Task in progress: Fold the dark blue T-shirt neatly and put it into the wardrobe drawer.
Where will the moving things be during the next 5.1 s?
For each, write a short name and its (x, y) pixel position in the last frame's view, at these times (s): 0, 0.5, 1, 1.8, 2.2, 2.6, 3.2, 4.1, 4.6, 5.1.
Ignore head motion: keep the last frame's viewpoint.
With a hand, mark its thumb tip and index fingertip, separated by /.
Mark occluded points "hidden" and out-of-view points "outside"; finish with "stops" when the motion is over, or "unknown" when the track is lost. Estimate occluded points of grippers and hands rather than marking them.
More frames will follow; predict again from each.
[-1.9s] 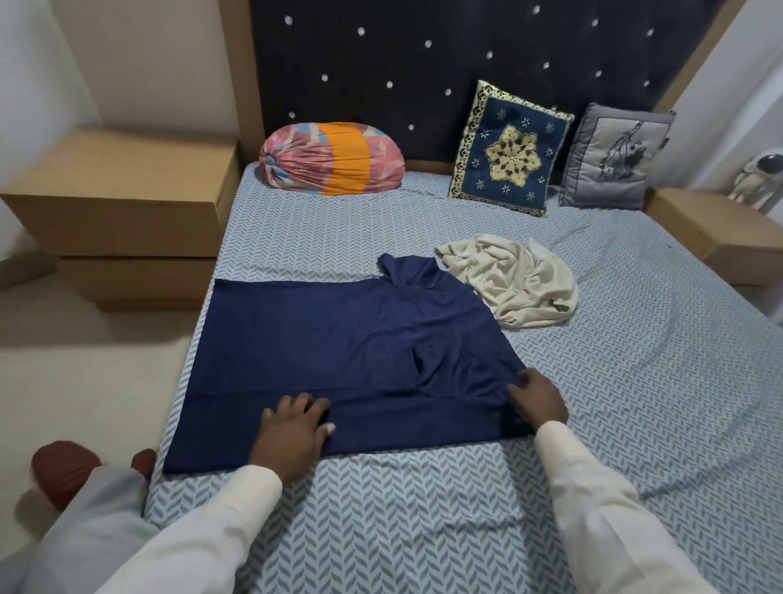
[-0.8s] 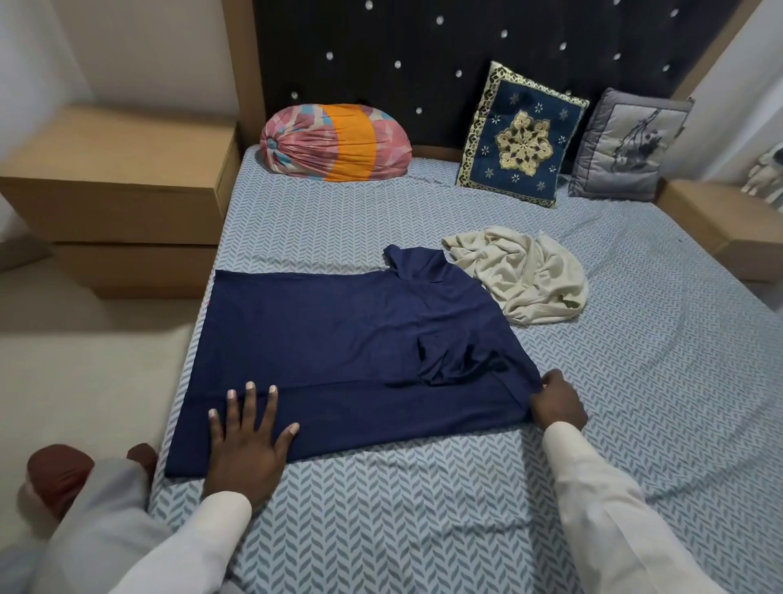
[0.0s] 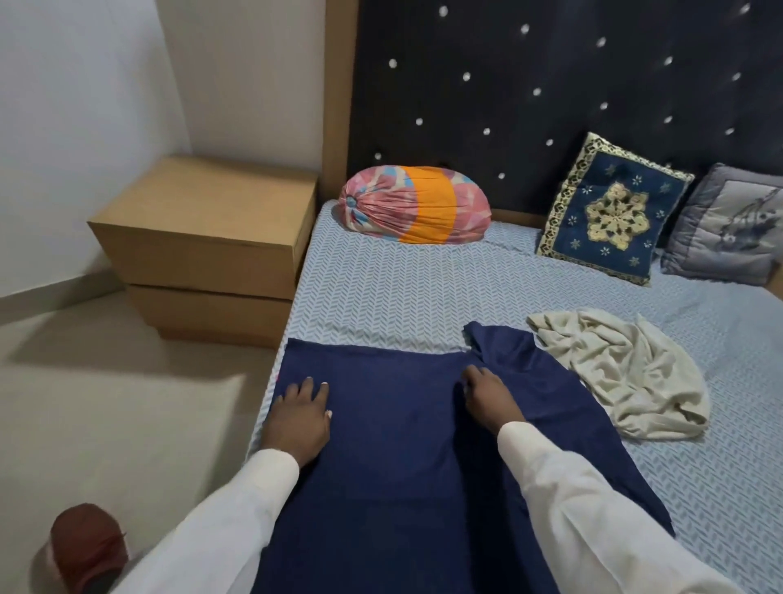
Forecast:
dark blue T-shirt: (428, 465) (400, 445) (441, 505) (445, 504) (445, 508) (434, 500) (443, 515) (431, 511) (480, 512) (482, 526)
left hand: (330, 407)/(323, 381) (296, 353)/(306, 347) (269, 448)/(274, 443) (408, 511)/(383, 475) (405, 505)/(381, 444) (343, 459)/(316, 413) (342, 459)/(314, 413) (343, 453)/(317, 412) (277, 543)/(239, 504) (250, 575)/(248, 553)
right hand: (470, 387)/(468, 382) (483, 365)/(476, 362) (518, 465)/(518, 457) (512, 435)/(520, 403) (653, 527)/(683, 533) (558, 419)/(578, 425) (591, 470)/(603, 442) (566, 428)/(575, 418) (375, 480)/(372, 469) (232, 486)/(270, 430)

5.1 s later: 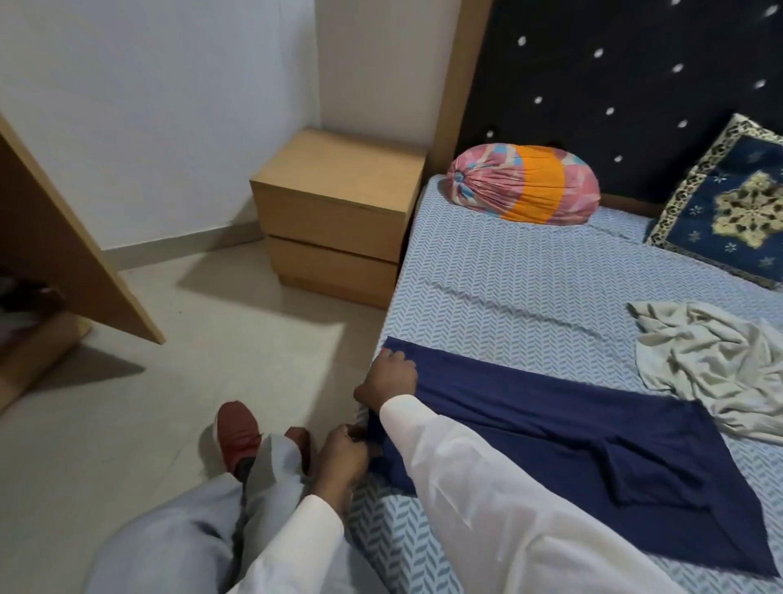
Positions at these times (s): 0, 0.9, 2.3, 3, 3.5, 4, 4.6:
dark blue T-shirt: (569, 459) (588, 456) (518, 470) (545, 470) (548, 470) (545, 474) (480, 485)
left hand: (378, 451)/(373, 439) (430, 445)/(418, 427) (447, 508)/(445, 444) (457, 570)/(476, 505) (469, 520)/(479, 464) (482, 504)/(465, 510) (431, 474)/(417, 457)
right hand: (362, 391)/(390, 357) (451, 382)/(457, 365) (478, 425)/(470, 373) (616, 461)/(603, 416) (641, 527)/(661, 475) (624, 532)/(643, 541) (578, 509)/(601, 525)

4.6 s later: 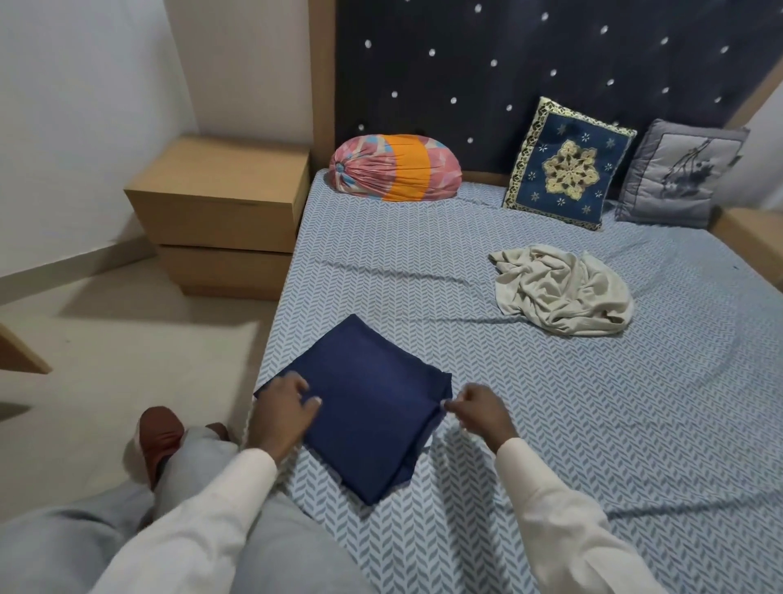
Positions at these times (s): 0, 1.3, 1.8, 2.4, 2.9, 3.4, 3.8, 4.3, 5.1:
dark blue T-shirt: (363, 404) (358, 390) (394, 424) (392, 428) (391, 429) (385, 433) (379, 429) (381, 427) (390, 432)
left hand: (320, 404)/(306, 394) (375, 469)/(373, 448) (286, 402)/(302, 385) (338, 348)/(331, 351) (325, 491)/(314, 481) (314, 421)/(321, 418) (314, 374)/(321, 381) (332, 380)/(333, 391) (334, 368)/(329, 369)
right hand: (442, 405)/(459, 411) (449, 386)/(432, 380) (494, 384)/(492, 376) (448, 355)/(460, 350) (452, 485)/(459, 486) (389, 401)/(397, 392) (334, 373)/(342, 374) (341, 368)/(341, 368) (449, 367)/(449, 364)

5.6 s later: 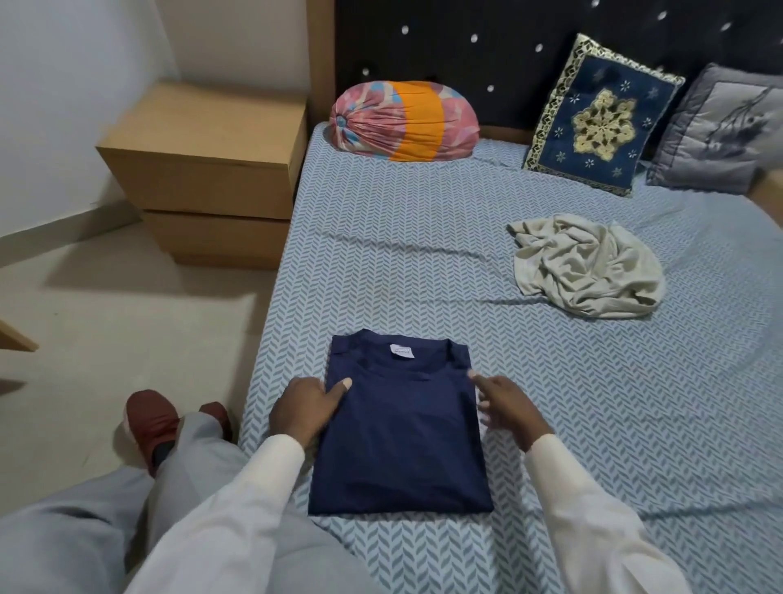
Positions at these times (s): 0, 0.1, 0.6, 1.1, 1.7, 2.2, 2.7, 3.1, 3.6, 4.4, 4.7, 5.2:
dark blue T-shirt: (400, 425) (401, 427) (402, 429) (401, 423) (402, 425) (401, 425) (403, 426) (402, 425) (403, 422) (307, 382) (186, 345) outside
left hand: (349, 379)/(322, 409) (356, 426)/(316, 448) (327, 483)/(311, 461) (405, 462)/(400, 408) (365, 373)/(343, 333) (345, 399)/(299, 388) (328, 476)/(317, 464) (350, 425)/(335, 376) (353, 420)/(348, 367) (256, 389)/(262, 322) (122, 353)/(126, 276) outside
right hand: (465, 373)/(483, 389) (460, 443)/(481, 448) (486, 488)/(514, 515) (453, 453)/(461, 438) (448, 378)/(457, 349) (455, 408)/(484, 380) (468, 490)/(488, 490) (453, 437)/(463, 387) (454, 426)/(451, 379) (362, 372)/(348, 321) (256, 332)/(232, 276) outside

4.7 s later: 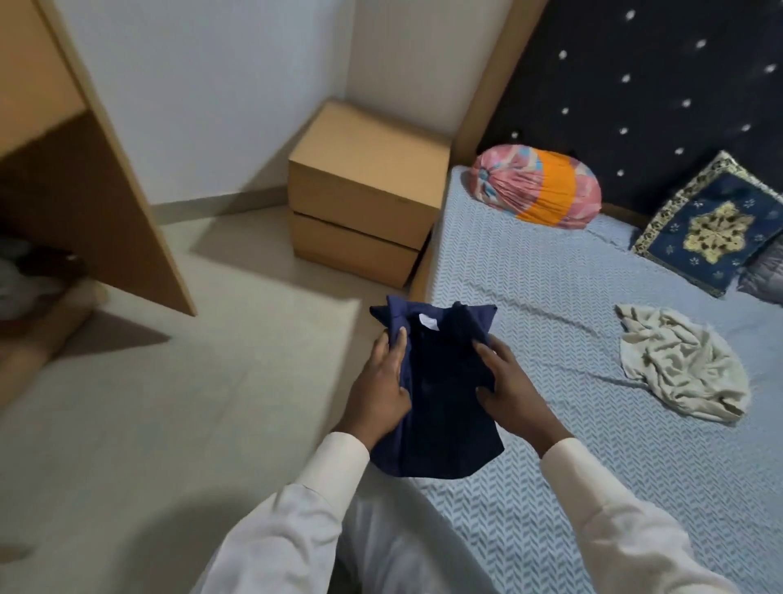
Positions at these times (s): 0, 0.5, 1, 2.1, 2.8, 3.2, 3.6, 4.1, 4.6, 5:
dark blue T-shirt: (438, 392) (267, 234) outside hidden outside outside outside outside outside outside
left hand: (396, 388)/(401, 328) (153, 237)/(131, 83) unknown
right hand: (487, 394)/(471, 344) (383, 241)/(336, 144) outside unknown

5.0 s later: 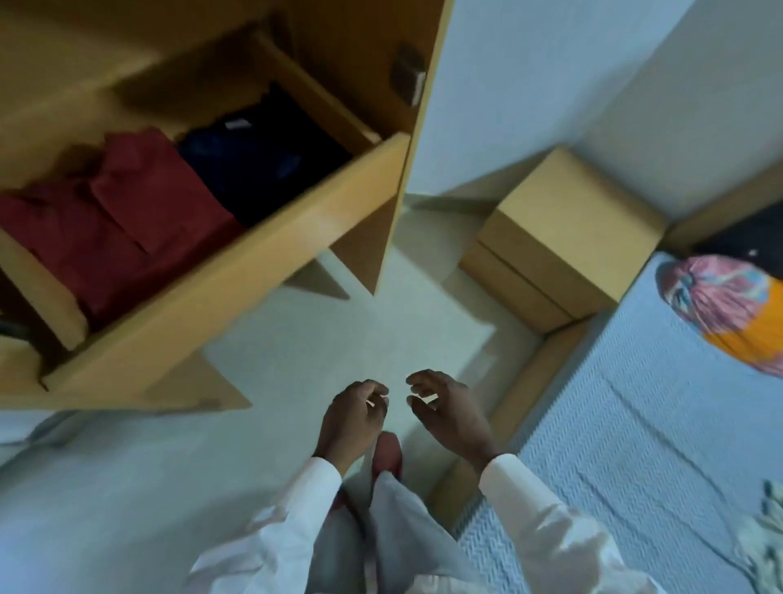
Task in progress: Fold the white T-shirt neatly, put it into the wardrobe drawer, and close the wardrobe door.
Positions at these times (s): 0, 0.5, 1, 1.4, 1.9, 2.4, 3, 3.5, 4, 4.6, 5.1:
white T-shirt: (763, 545) (763, 545) (763, 545) (763, 545) (763, 545) outside (714, 585) (686, 586) (641, 573) (627, 566) (587, 555)
left hand: (384, 400)/(388, 393) (407, 451)/(412, 447) (476, 488)/(479, 480) (603, 558)/(605, 545) (648, 573)/(642, 529) (612, 561)/(660, 541) outside/(652, 591) outside outside outside/(576, 592) outside
right hand: (411, 400)/(406, 385) (429, 439)/(426, 428) (523, 506)/(523, 497) outside/(652, 586) outside outside outside outside outside outside outside

